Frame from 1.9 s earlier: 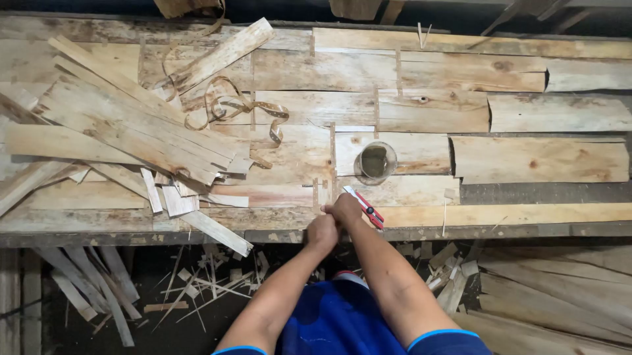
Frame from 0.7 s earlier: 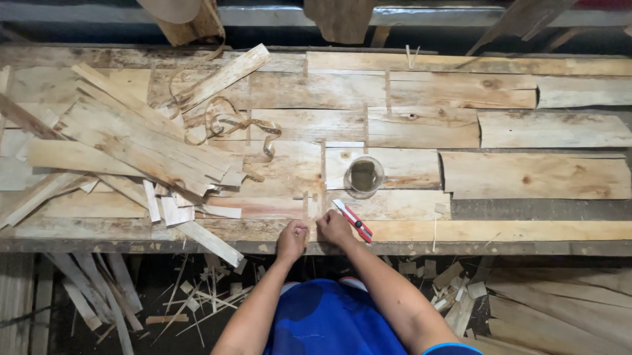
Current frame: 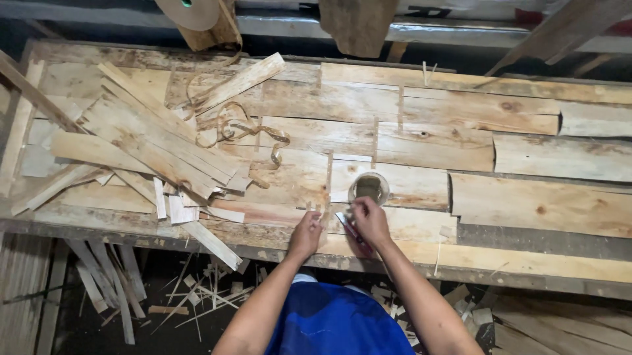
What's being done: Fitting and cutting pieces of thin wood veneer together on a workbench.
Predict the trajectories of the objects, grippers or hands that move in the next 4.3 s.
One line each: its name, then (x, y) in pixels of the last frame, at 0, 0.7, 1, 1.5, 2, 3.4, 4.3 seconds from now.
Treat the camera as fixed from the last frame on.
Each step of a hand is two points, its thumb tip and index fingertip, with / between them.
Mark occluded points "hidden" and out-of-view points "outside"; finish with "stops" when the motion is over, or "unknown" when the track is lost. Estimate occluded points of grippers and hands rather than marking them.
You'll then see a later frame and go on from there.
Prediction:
red utility knife: (354, 234) hidden hidden hidden hidden (335, 221) (296, 167)
short strip of brown paper tape: hidden (325, 204) (310, 189) (305, 174) (307, 173) (296, 193) (296, 193)
left hand: (321, 225)/(319, 215) (323, 209)/(323, 207) (303, 183)/(305, 174) (303, 182)/(301, 159) (297, 180)/(299, 162) (297, 184)/(295, 172) (283, 158)/(280, 132)
right hand: (354, 205)/(355, 203) (333, 199)/(334, 197) (316, 189)/(321, 187) (307, 179)/(314, 171) (313, 175)/(313, 169) (341, 230)/(344, 220) (299, 184)/(308, 174)

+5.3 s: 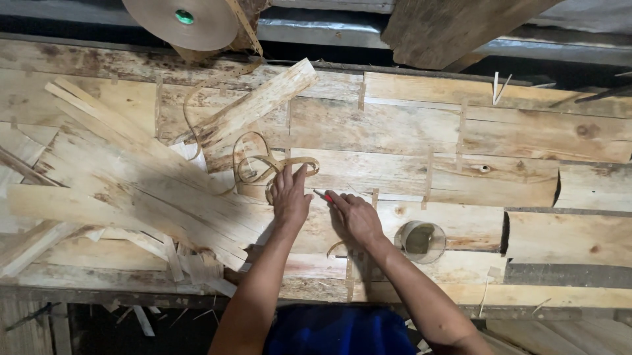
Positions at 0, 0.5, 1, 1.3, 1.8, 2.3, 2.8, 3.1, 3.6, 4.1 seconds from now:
red utility knife: (329, 199) (328, 197) (328, 197) (331, 197) (337, 198) (348, 198) (353, 199) (358, 199) (368, 199) (385, 200)
right hand: (335, 206)/(332, 189) (340, 204)/(330, 187) (341, 206)/(329, 188) (346, 206)/(331, 188) (354, 206)/(338, 189) (368, 205)/(348, 189) (370, 204)/(356, 190) (379, 204)/(361, 189) (386, 207)/(369, 189) (399, 207)/(391, 194)

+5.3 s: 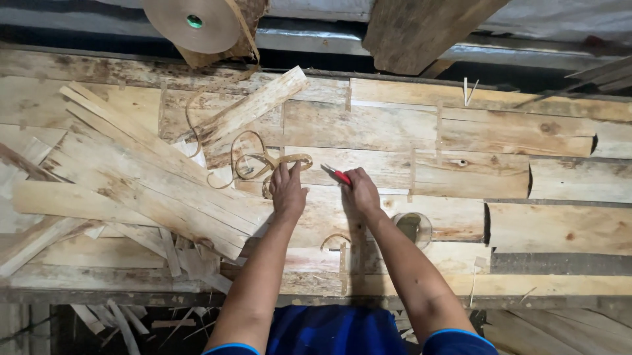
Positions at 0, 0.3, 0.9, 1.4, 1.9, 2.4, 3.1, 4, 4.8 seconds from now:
red utility knife: (342, 177) (365, 168) (346, 171) (344, 168) (360, 188) (360, 267) (388, 251) (391, 267) (391, 267)
short strip of brown paper tape: (336, 235) (336, 235) (336, 235) (336, 235) (336, 235) (336, 235) (335, 242) (403, 242) (407, 233)
thin veneer sliver: hidden (330, 191) (330, 191) (330, 191) (334, 235) (362, 332) hidden hidden hidden
left hand: (308, 191)/(297, 161) (303, 192)/(295, 165) (303, 200)/(305, 197) (311, 196)/(310, 196) (326, 225)/(327, 221) (338, 300)/(339, 297) (322, 242)/(317, 240) (387, 243)/(383, 242) (388, 236)/(390, 235)
right hand: (344, 186)/(343, 176) (362, 175)/(364, 169) (349, 180)/(350, 174) (350, 177)/(354, 172) (354, 202)/(359, 190) (363, 296)/(359, 288) (391, 275)/(400, 260) (417, 236)/(418, 229) (423, 225)/(424, 215)

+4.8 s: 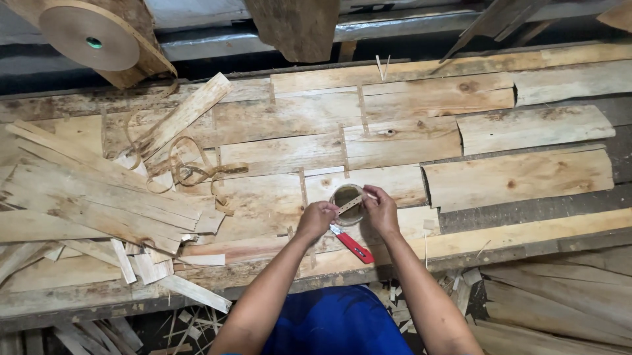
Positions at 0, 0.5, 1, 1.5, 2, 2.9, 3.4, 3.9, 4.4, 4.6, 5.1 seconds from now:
short strip of brown paper tape: (349, 205) (352, 202) (340, 209) (278, 191) (260, 152) (246, 143) (248, 146) (248, 146) (246, 148) (245, 147) hidden
left hand: (334, 213)/(337, 212) (345, 206)/(339, 200) (326, 215)/(329, 205) (282, 199)/(281, 191) (271, 171)/(274, 172) (256, 158)/(262, 164) (256, 158)/(262, 164) (257, 159)/(263, 165) (254, 158)/(261, 164) (253, 154)/(259, 163) (267, 163)/(276, 164)
right hand: (364, 196)/(365, 187) (346, 208)/(368, 195) (347, 200)/(366, 200) (340, 168)/(341, 165) (272, 134)/(268, 133) (250, 134)/(263, 137) (250, 138)/(267, 138) (250, 137)/(264, 135) (249, 145)/(264, 137) (249, 146)/(263, 138) (251, 150)/(264, 136)

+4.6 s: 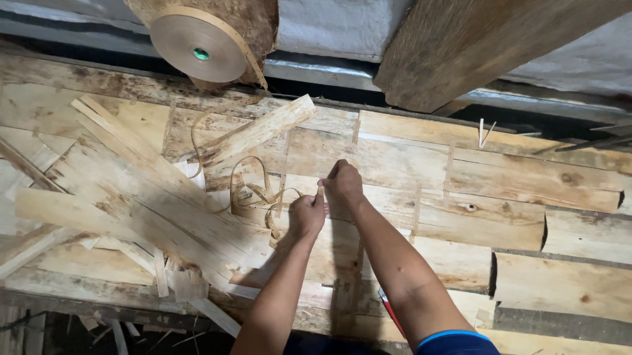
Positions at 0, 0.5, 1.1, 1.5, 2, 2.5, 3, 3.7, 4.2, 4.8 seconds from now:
short strip of brown paper tape: (321, 191) hidden hidden hidden hidden hidden hidden hidden (324, 210) (341, 228)
left hand: (321, 194)/(324, 204) (333, 206)/(341, 208) (320, 204)/(315, 198) (320, 207)/(315, 202) (319, 210)/(313, 209) (319, 208)/(311, 211) (317, 209)/(311, 210) (321, 207)/(313, 210) (324, 218)/(319, 216) (338, 240)/(337, 239)
right hand: (319, 184)/(335, 177) (319, 188)/(336, 175) (321, 184)/(335, 178) (320, 182)/(333, 180) (317, 181)/(333, 181) (318, 190)/(333, 180) (317, 184)/(331, 181) (328, 171)/(336, 178) (329, 182)/(331, 183) (348, 229)/(348, 228)

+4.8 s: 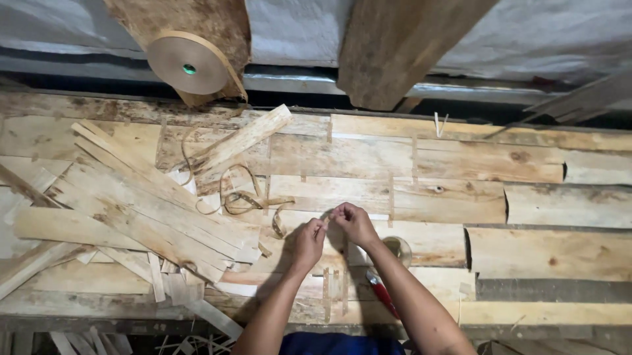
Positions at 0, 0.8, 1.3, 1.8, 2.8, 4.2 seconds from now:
short strip of brown paper tape: (327, 216) (390, 258) (386, 249) (382, 249) (354, 200) (354, 182)
left hand: (325, 227)/(324, 226) (381, 264)/(378, 262) (379, 256)/(372, 245) (385, 249)/(375, 247) (354, 209)/(352, 212) (355, 186)/(359, 196)
right hand: (334, 216)/(333, 216) (401, 253)/(404, 245) (389, 249)/(407, 231) (382, 246)/(401, 240) (377, 183)/(375, 182) (353, 173)/(362, 175)

